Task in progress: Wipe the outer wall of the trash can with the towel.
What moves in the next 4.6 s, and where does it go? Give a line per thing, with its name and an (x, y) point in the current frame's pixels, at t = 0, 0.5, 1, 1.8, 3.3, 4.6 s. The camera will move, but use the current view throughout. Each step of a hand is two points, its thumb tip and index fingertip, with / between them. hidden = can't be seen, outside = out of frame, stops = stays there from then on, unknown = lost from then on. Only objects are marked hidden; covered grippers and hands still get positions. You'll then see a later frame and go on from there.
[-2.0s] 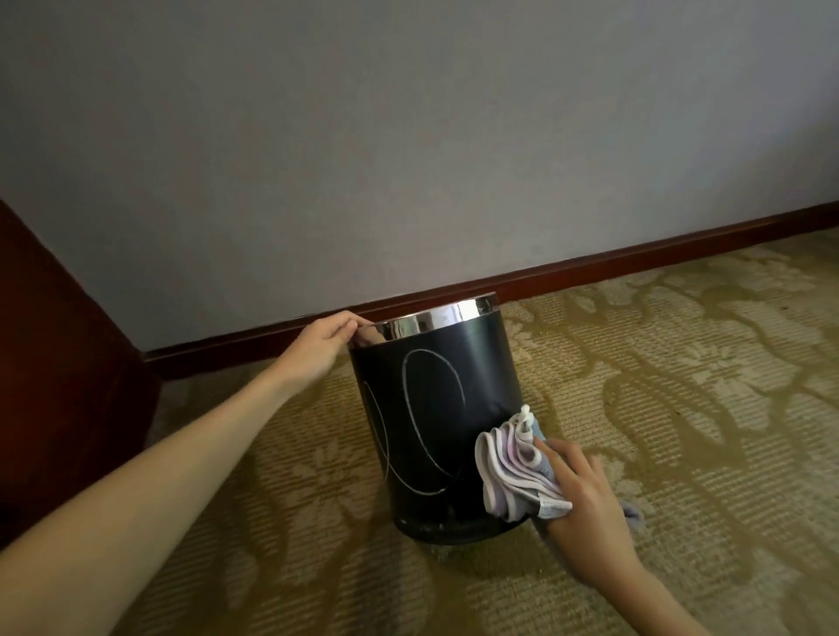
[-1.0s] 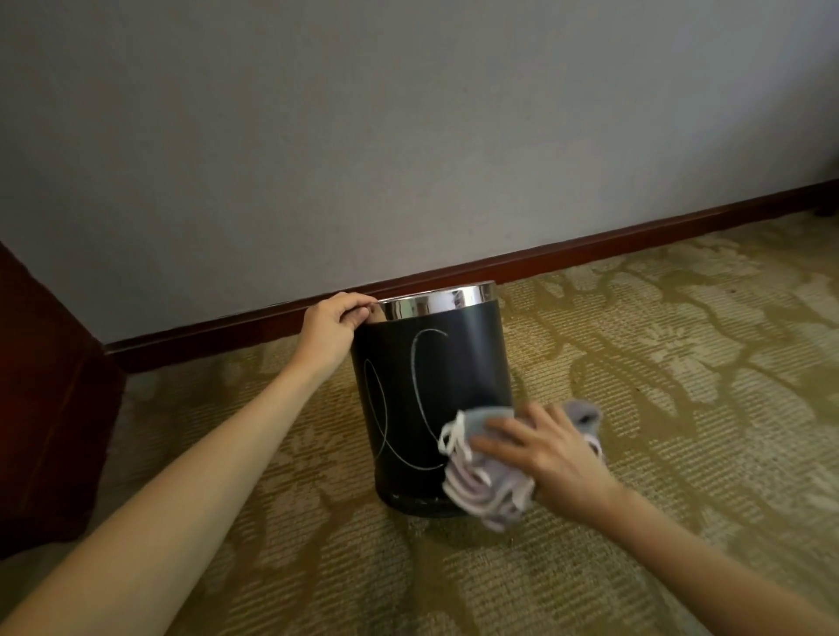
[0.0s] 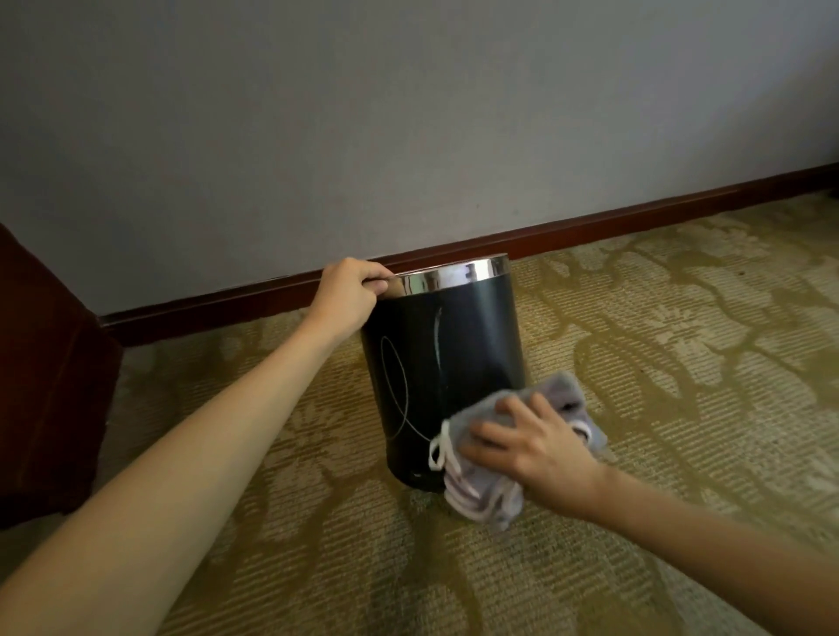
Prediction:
black trash can with silver rim: (447, 372) (452, 369) (461, 369) (475, 363) (481, 363) (460, 408)
lavender-gray towel with white trim: (509, 446) (487, 361) (498, 331) (517, 349) (536, 400) (554, 467)
left hand: (381, 279)/(395, 271) (398, 278)/(412, 277) (410, 274)/(422, 275) (446, 274)/(457, 276) (472, 273)/(478, 277) (433, 326)/(445, 346)
right hand: (498, 469)/(463, 455) (496, 365)/(466, 333) (514, 337)/(481, 298) (504, 363)/(487, 322) (517, 404)/(501, 383) (534, 470)/(524, 438)

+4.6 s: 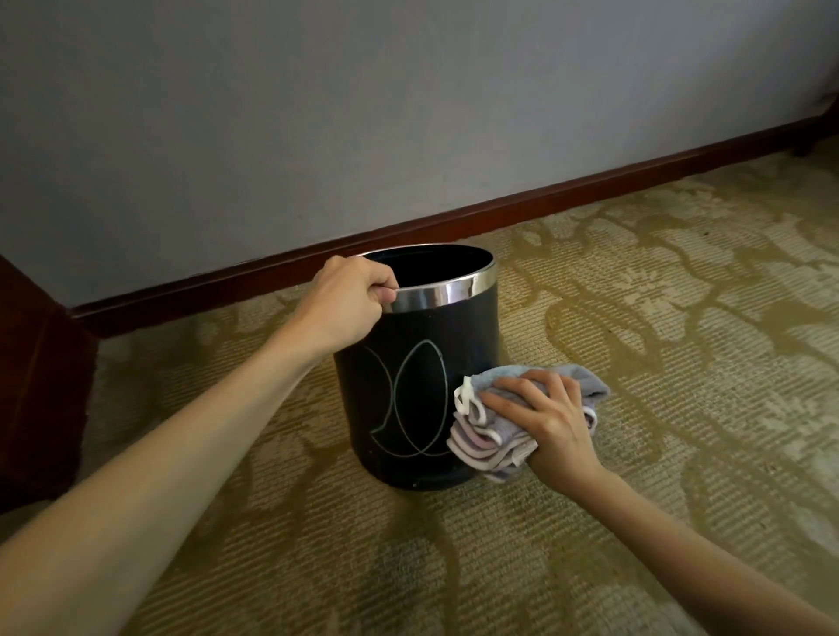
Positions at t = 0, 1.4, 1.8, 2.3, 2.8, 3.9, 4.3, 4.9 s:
black trash can with silver rim: (418, 365) (376, 337) (363, 333) (370, 334) (390, 338) (382, 332) (376, 334) (390, 334)
lavender-gray towel with white trim: (514, 417) (415, 273) (452, 393) (415, 308) (436, 311) (449, 351) (458, 361) (491, 413)
left hand: (389, 288)/(401, 306) (321, 236)/(334, 248) (302, 236)/(318, 244) (319, 238)/(332, 251) (358, 235)/(367, 247) (355, 232)/(358, 249) (344, 241)/(340, 257) (373, 242)/(366, 247)
right hand: (496, 421)/(485, 392) (414, 264)/(395, 241) (428, 401)/(416, 380) (397, 318)/(391, 285) (416, 311)/(402, 284) (425, 347)/(420, 328) (436, 361)/(422, 337) (463, 420)/(451, 407)

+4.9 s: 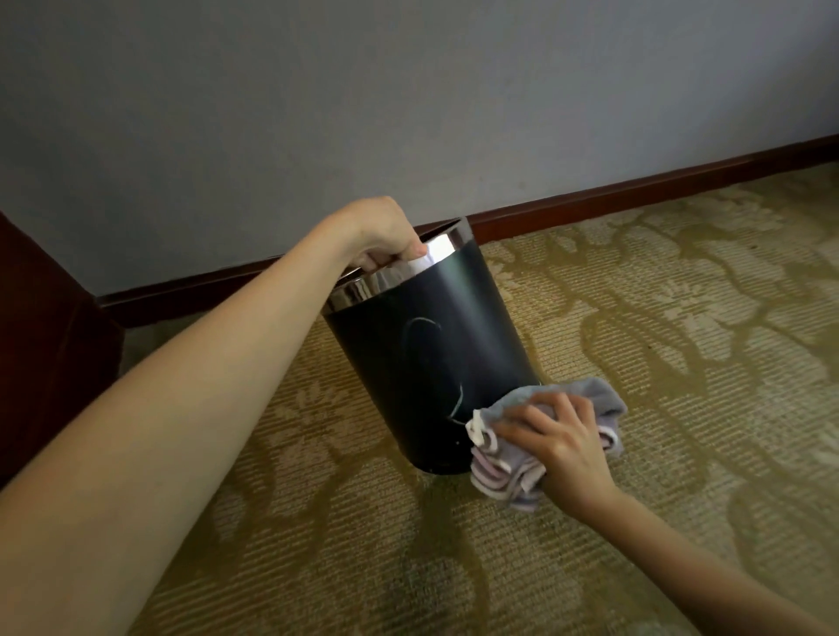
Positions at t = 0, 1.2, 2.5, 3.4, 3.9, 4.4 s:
black trash can with silver rim: (433, 346) (433, 337) (417, 343) (437, 349) (453, 354) (460, 358)
lavender-gray towel with white trim: (537, 437) (465, 356) (517, 350) (479, 399) (484, 450) (482, 329)
left hand: (421, 248)/(412, 252) (419, 237)/(403, 244) (369, 253)/(359, 257) (413, 257)/(409, 283) (431, 267)/(434, 298) (428, 271)/(427, 300)
right hand: (507, 443)/(493, 427) (427, 366)/(425, 349) (517, 331)/(529, 312) (481, 381)/(506, 358) (487, 445)/(508, 405) (495, 317)/(519, 281)

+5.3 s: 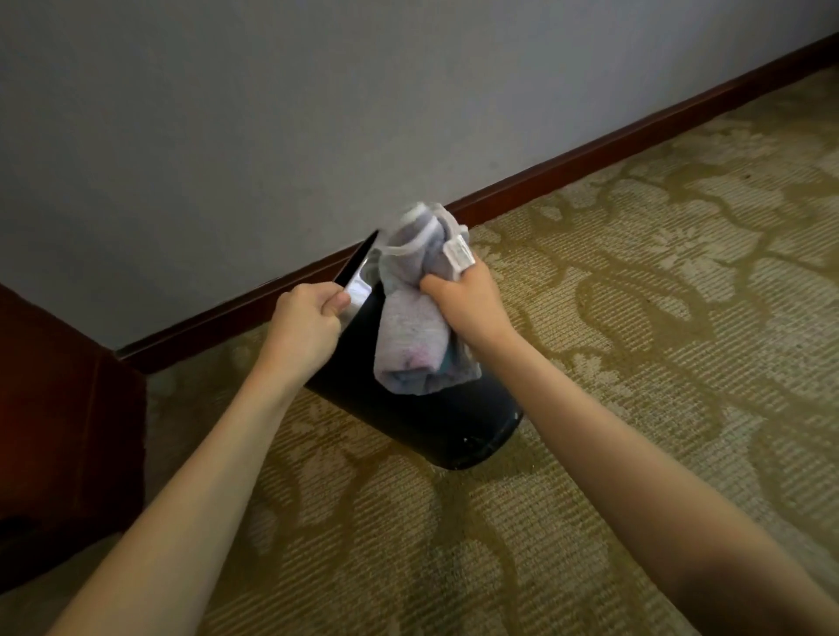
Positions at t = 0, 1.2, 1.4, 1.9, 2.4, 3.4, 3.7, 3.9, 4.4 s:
black trash can with silver rim: (409, 354) (377, 385) (369, 388) (381, 390) (392, 407) (371, 425) (389, 397) (390, 385) (402, 354)
lavender-gray towel with white trim: (421, 302) (531, 382) (534, 388) (525, 393) (423, 299) (512, 366) (490, 317) (486, 339) (517, 345)
left hand: (340, 291)/(350, 319) (270, 372)/(292, 378) (274, 357)/(294, 345) (326, 279)/(325, 283) (326, 316)/(325, 326) (271, 340)/(270, 351) (321, 290)/(314, 299) (335, 276)/(340, 278) (373, 247)/(378, 250)
right hand: (423, 280)/(430, 254) (520, 365)/(522, 361) (521, 367)/(525, 360) (514, 370)/(521, 367) (417, 276)/(423, 276) (496, 337)/(505, 340) (482, 295)/(486, 280) (482, 314)/(476, 290) (517, 321)/(521, 305)

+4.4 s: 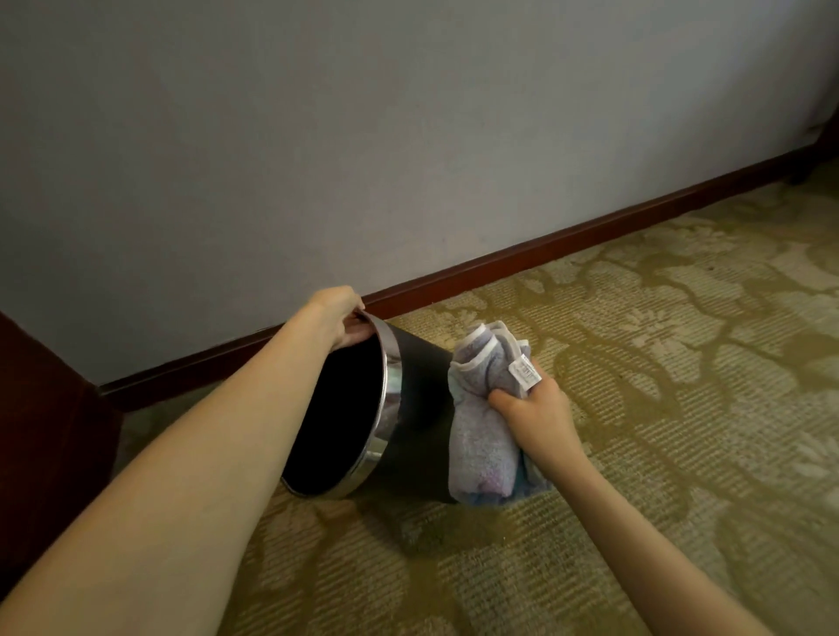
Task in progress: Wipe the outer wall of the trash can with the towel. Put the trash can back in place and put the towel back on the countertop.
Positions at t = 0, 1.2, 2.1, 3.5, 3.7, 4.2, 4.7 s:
black trash can with silver rim: (383, 414) (431, 376) (462, 399) hidden hidden hidden hidden
lavender-gray towel with white trim: (489, 414) (497, 347) (621, 380) hidden hidden hidden hidden
left hand: (365, 312)/(369, 314) (384, 371)/(403, 367) (457, 406)/(474, 393) unknown
right hand: (491, 392)/(494, 378) (501, 327)/(503, 310) (623, 369)/(635, 348) unknown

